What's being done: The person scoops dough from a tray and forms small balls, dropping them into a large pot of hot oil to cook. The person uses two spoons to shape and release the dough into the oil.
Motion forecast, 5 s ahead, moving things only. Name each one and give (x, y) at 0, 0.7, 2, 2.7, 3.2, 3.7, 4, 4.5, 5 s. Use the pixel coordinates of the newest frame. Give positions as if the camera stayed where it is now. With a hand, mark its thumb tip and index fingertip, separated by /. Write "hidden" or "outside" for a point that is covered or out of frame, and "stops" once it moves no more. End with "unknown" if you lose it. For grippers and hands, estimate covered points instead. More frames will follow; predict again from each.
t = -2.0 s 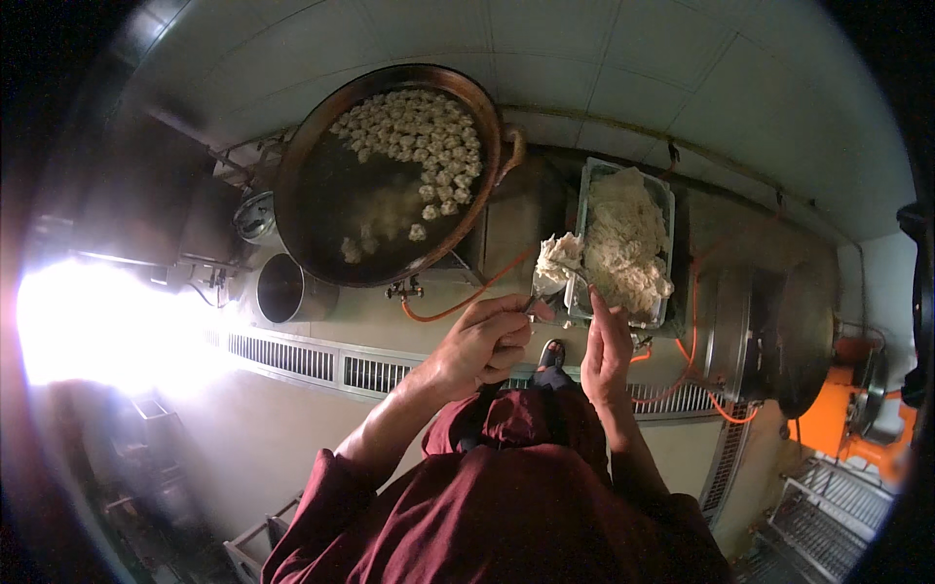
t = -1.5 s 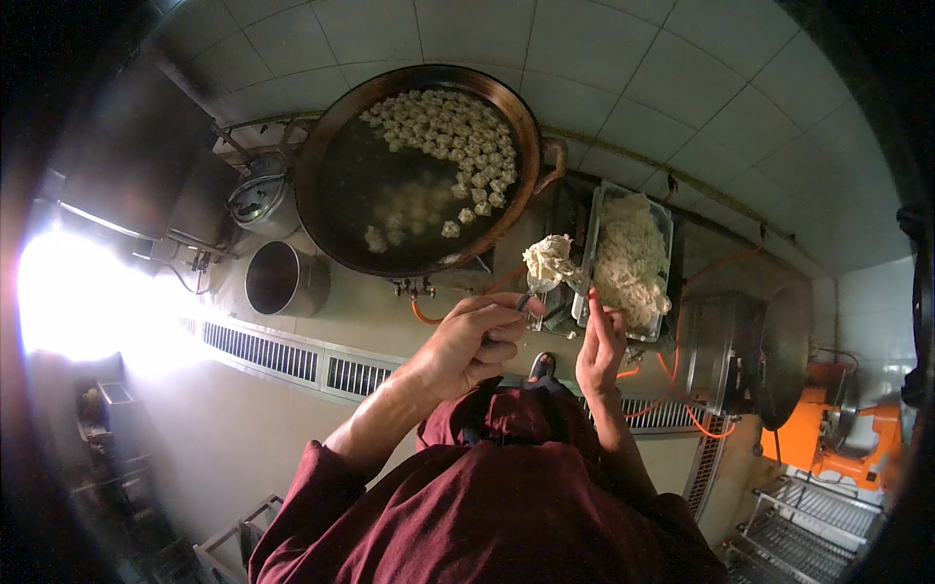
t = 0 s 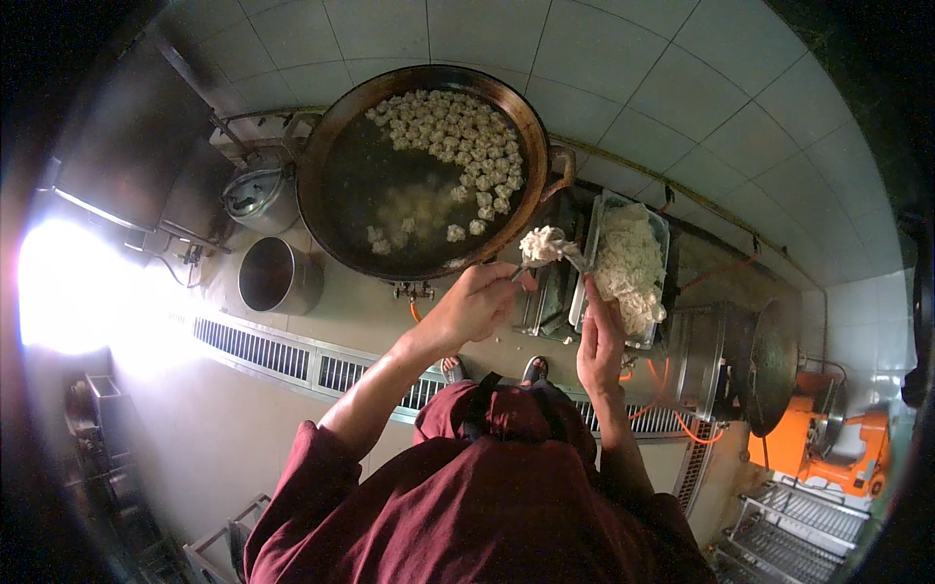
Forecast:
metal spoon: (522, 269) (451, 232) (298, 278) (488, 305) (498, 305) (483, 312) (487, 310) (614, 305) (549, 290)
metal fork: (579, 263) (501, 232) (648, 342) (637, 318) (623, 311) (621, 318) (629, 308) (629, 292) (594, 289)
small lump of dough: (544, 244) (466, 224) hidden hidden hidden hidden hidden hidden hidden
small lump of dough: hidden hidden hidden hidden hidden hidden (625, 293) (619, 265) (573, 254)
left hand: (513, 287)/(528, 291) (444, 244)/(450, 252) (294, 285)/(302, 282) (489, 323)/(494, 323) (502, 322)/(503, 321) (486, 329)/(488, 328) (489, 323)/(493, 324) (601, 320)/(617, 320) (530, 304)/(551, 305)
right hand: (593, 312)/(592, 277) (541, 262)/(513, 234) (648, 358)/(651, 352) (627, 332)/(639, 319) (620, 326)/(625, 316) (617, 331)/(621, 324) (628, 326)/(629, 314) (626, 324)/(635, 297) (596, 322)/(599, 294)

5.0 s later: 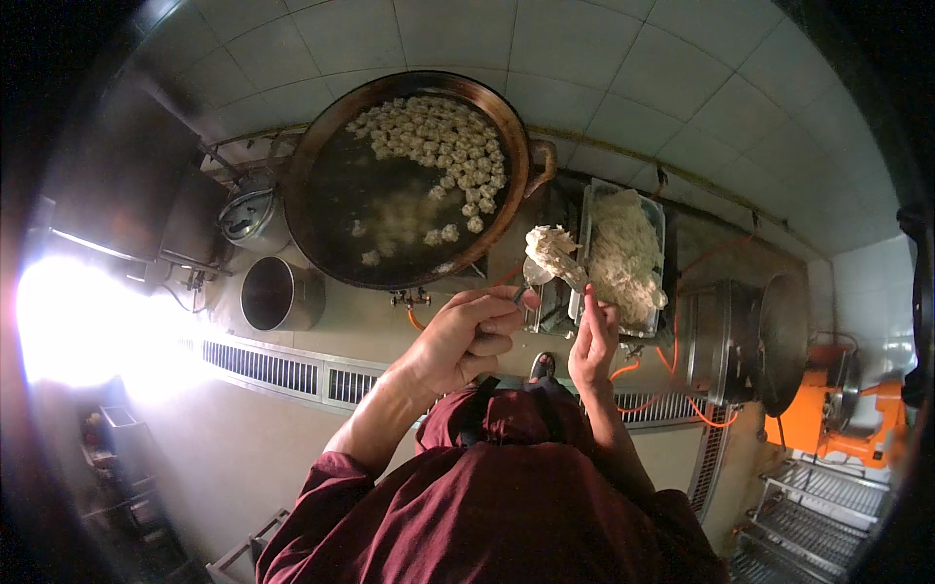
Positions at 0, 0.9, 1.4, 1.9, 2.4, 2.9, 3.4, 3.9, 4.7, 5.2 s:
metal spoon: (524, 288) (504, 267) (491, 250) (498, 252) (455, 243) (414, 241) (376, 240) (389, 232) (241, 331) (415, 295)
metal fork: (580, 282) (556, 262) (575, 252) (560, 251) (525, 241) (478, 216) (423, 230) (398, 227) (469, 213) (635, 308)
small lump of dough: (551, 248) (531, 230) (511, 212) (517, 219) (474, 213) (427, 214) (393, 228) (391, 232) hidden hidden
left hand: (506, 304)/(529, 303) (495, 287)/(511, 291) (480, 270)/(500, 271) (484, 270)/(504, 273) (448, 257)/(466, 258) (414, 253)/(432, 254) (374, 253)/(384, 257) (386, 242)/(384, 247) (250, 351)/(258, 337) (416, 312)/(425, 308)
right hand: (586, 315)/(585, 286) (592, 283)/(573, 273) (601, 284)/(589, 269) (580, 299)/(574, 262) (558, 280)/(540, 246) (508, 261)/(490, 229) (465, 258)/(434, 230) (441, 238)/(411, 226) (486, 227)/(480, 220) (632, 324)/(636, 316)

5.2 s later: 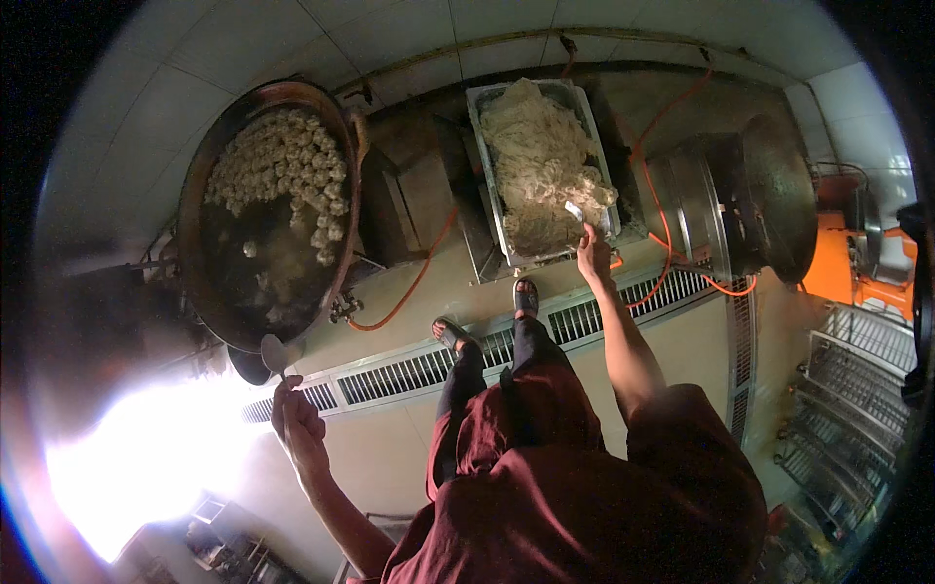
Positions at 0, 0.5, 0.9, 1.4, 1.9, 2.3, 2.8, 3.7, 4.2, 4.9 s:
metal spoon: (282, 375) (337, 359) (349, 354) (383, 327) (388, 316) (401, 326) (408, 338) (415, 341) (412, 339) (463, 315)
metal fork: (580, 218) (564, 212) (556, 214) (562, 222) (559, 217) (579, 214) (574, 219) (565, 226) (554, 248) (498, 260)
small lump of dough: hidden hidden hidden hidden hidden hidden hidden hidden (539, 249) (459, 262)
left hand: (289, 391)/(299, 379) (349, 374)/(355, 366) (360, 368)/(366, 361) (391, 345)/(401, 338) (389, 340)/(403, 332) (408, 347)/(418, 339) (416, 357)/(428, 353) (423, 359)/(433, 356) (423, 354)/(432, 353) (459, 343)/(480, 325)
right hand: (582, 238)/(585, 225) (564, 226)/(566, 212) (560, 233)/(558, 220) (577, 249)/(570, 231) (566, 226)/(563, 214) (586, 240)/(582, 225) (592, 232)/(587, 220) (577, 234)/(571, 225) (564, 246)/(558, 245) (524, 291)/(508, 263)

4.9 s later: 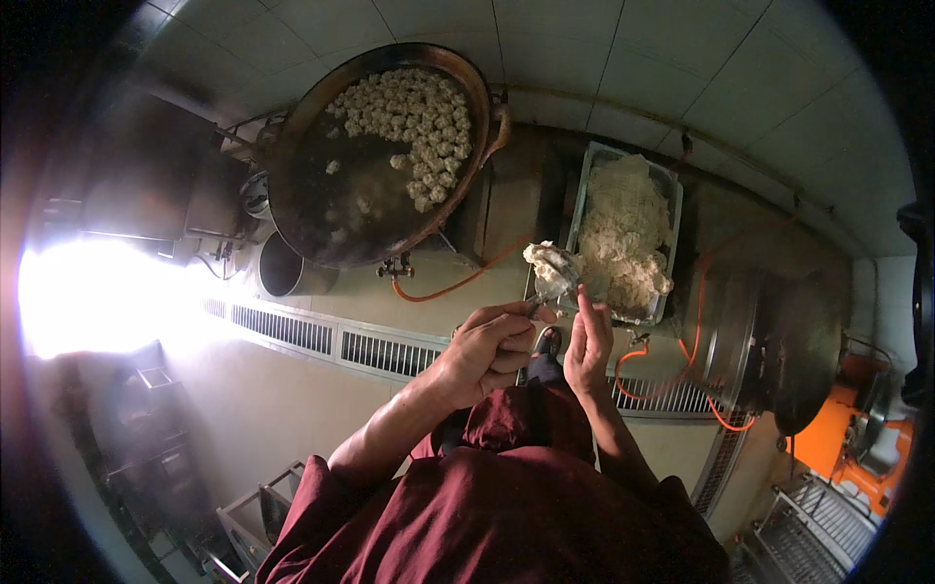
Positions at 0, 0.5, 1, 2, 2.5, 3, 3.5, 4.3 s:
metal spoon: (538, 301) (491, 279) (573, 266) (648, 254) (650, 254) (610, 255) (435, 242) (323, 240)
metal fork: (573, 280) (586, 283) (614, 289) (659, 271) (650, 277) (644, 262) (515, 229) (340, 226)
small lump of dough: (548, 263) (511, 247) (592, 243) (665, 238) (666, 235) (626, 236) (445, 209) (326, 232)
left hand: (523, 321)/(545, 316) (486, 297)/(504, 299) (561, 285)/(579, 285) (640, 269)/(651, 273) (642, 269)/(655, 275) (599, 271)/(616, 276) (433, 254)/(451, 254) (318, 252)/(333, 252)
right hand: (580, 315)/(579, 286) (591, 326)/(593, 297) (634, 332)/(635, 306) (666, 312)/(665, 288) (657, 313)/(661, 289) (652, 301)/(653, 274) (545, 268)/(529, 236) (374, 245)/(355, 227)

